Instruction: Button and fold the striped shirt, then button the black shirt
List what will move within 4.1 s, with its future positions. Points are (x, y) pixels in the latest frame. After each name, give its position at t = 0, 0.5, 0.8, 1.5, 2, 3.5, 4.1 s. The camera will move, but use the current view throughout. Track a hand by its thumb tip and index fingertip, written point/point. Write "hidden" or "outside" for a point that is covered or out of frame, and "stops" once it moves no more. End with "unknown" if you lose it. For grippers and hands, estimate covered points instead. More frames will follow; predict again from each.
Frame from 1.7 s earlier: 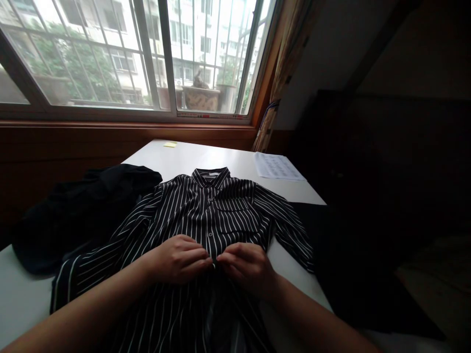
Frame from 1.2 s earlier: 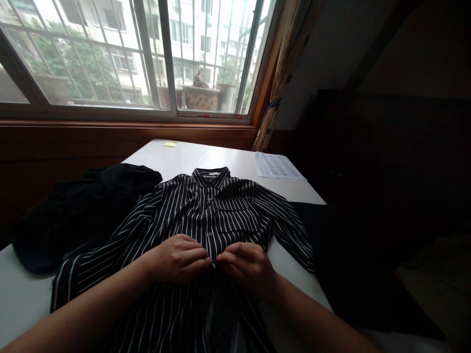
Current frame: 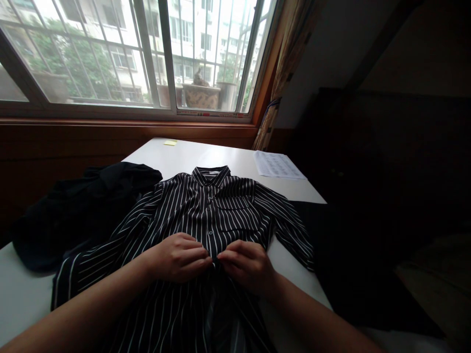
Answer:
left hand: (204, 263)/(208, 263) (205, 265)/(211, 262) (206, 258)/(213, 253) (204, 240)/(208, 236) (203, 237)/(201, 239) (201, 235)/(198, 240) (200, 228)/(199, 221)
right hand: (223, 260)/(219, 259) (222, 260)/(218, 260) (222, 261)/(219, 261) (213, 274)/(215, 262) (210, 291)/(206, 277) (215, 272)/(212, 272) (228, 246)/(228, 246)

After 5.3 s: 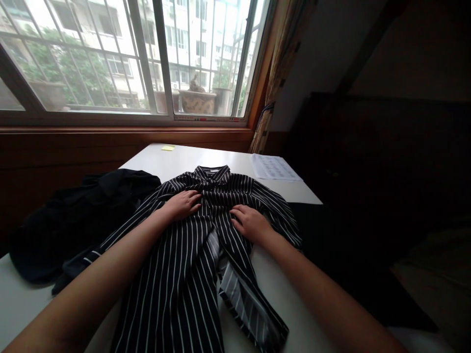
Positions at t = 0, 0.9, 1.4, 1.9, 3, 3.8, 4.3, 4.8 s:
black shirt with white stripes: (204, 231) (204, 235) (208, 239) (213, 244) (207, 237) stops
left hand: (200, 205)/(202, 196) (191, 313)/(198, 320) (203, 335)/(206, 342) (196, 254)/(209, 245) (192, 223)/(200, 211) (189, 228)/(197, 215) (206, 274)/(218, 274) (220, 330)/(211, 331)
right hand: (233, 220)/(229, 213) (289, 263)/(283, 264) (304, 324)/(277, 307) outside (237, 239)/(229, 225) (236, 241)/(230, 231) (236, 250)/(228, 250) (242, 263)/(234, 263)

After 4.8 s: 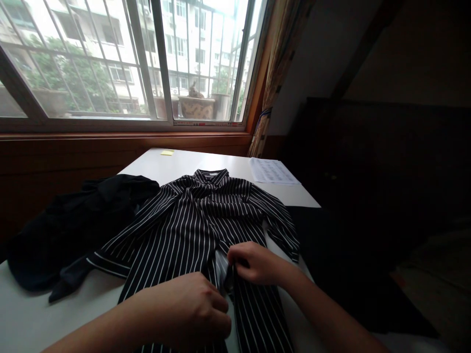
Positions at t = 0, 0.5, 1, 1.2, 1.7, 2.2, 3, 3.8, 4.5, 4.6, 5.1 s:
left hand: (217, 336)/(208, 338) (220, 324)/(218, 326) (213, 281)/(221, 274) (215, 282)/(222, 273) (216, 284)/(220, 271) (218, 282)/(218, 279) (223, 279)/(214, 283) (219, 281)/(215, 279) stops
right hand: (240, 268)/(232, 268) (235, 265)/(237, 263) (233, 263)/(232, 264) (236, 281)/(235, 270) (252, 339)/(248, 293) (232, 301)/(237, 290) (248, 298)/(247, 297) (228, 287)/(233, 282) (233, 280)/(236, 276) (233, 277)/(235, 277) (232, 273)/(234, 273)

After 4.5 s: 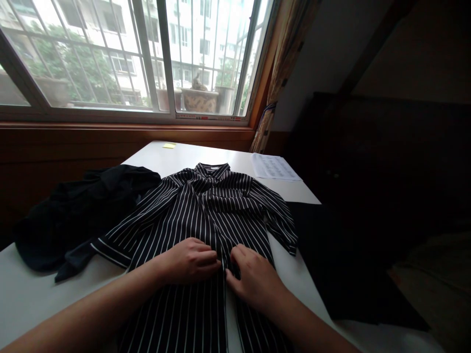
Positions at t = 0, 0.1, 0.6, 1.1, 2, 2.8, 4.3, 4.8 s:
left hand: (216, 269)/(215, 266) (216, 269)/(215, 267) (215, 269)/(213, 267) (214, 269)/(212, 268) (217, 269)/(207, 273) (217, 268)/(208, 273) (216, 269)/(218, 267) (215, 268)/(208, 271)
right hand: (231, 269)/(233, 266) (231, 266)/(233, 266) (230, 263)/(232, 263) (240, 274)/(234, 267) (230, 260)/(230, 262) (226, 265)/(224, 269) (223, 273)/(222, 268) (225, 262)/(225, 268)

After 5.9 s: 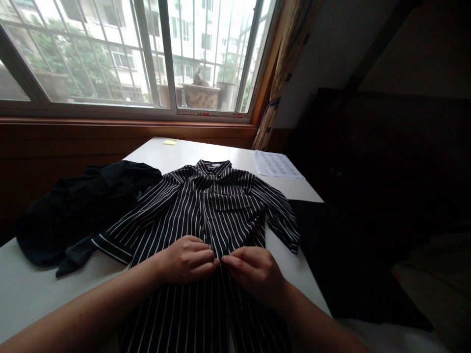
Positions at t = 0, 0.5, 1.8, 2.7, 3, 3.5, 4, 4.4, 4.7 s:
left hand: (214, 264)/(208, 268) (214, 264)/(209, 267) (212, 265)/(212, 266) (212, 266)/(208, 268) (212, 265)/(210, 268) (211, 265)/(210, 268) (212, 265)/(215, 266) (214, 262)/(216, 260) (213, 262)/(215, 259)

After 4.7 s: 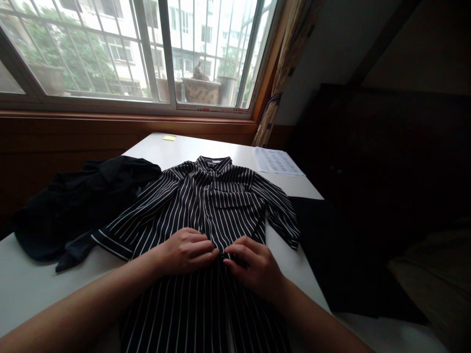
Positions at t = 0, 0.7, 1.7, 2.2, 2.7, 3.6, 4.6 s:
black shirt with white stripes: (208, 228) (207, 229) (208, 229) (216, 234) (210, 234) (205, 224) (206, 222)
left hand: (213, 258)/(215, 254) (216, 260)/(219, 254) (216, 259)/(223, 254) (212, 236)/(217, 228) (204, 224)/(206, 204) (193, 212)/(194, 200) (212, 271)/(210, 272)
right hand: (227, 262)/(225, 254) (227, 258)/(224, 259) (227, 258)/(227, 263) (228, 257)/(225, 253) (239, 242)/(230, 230) (221, 277)/(224, 277) (232, 258)/(236, 257)

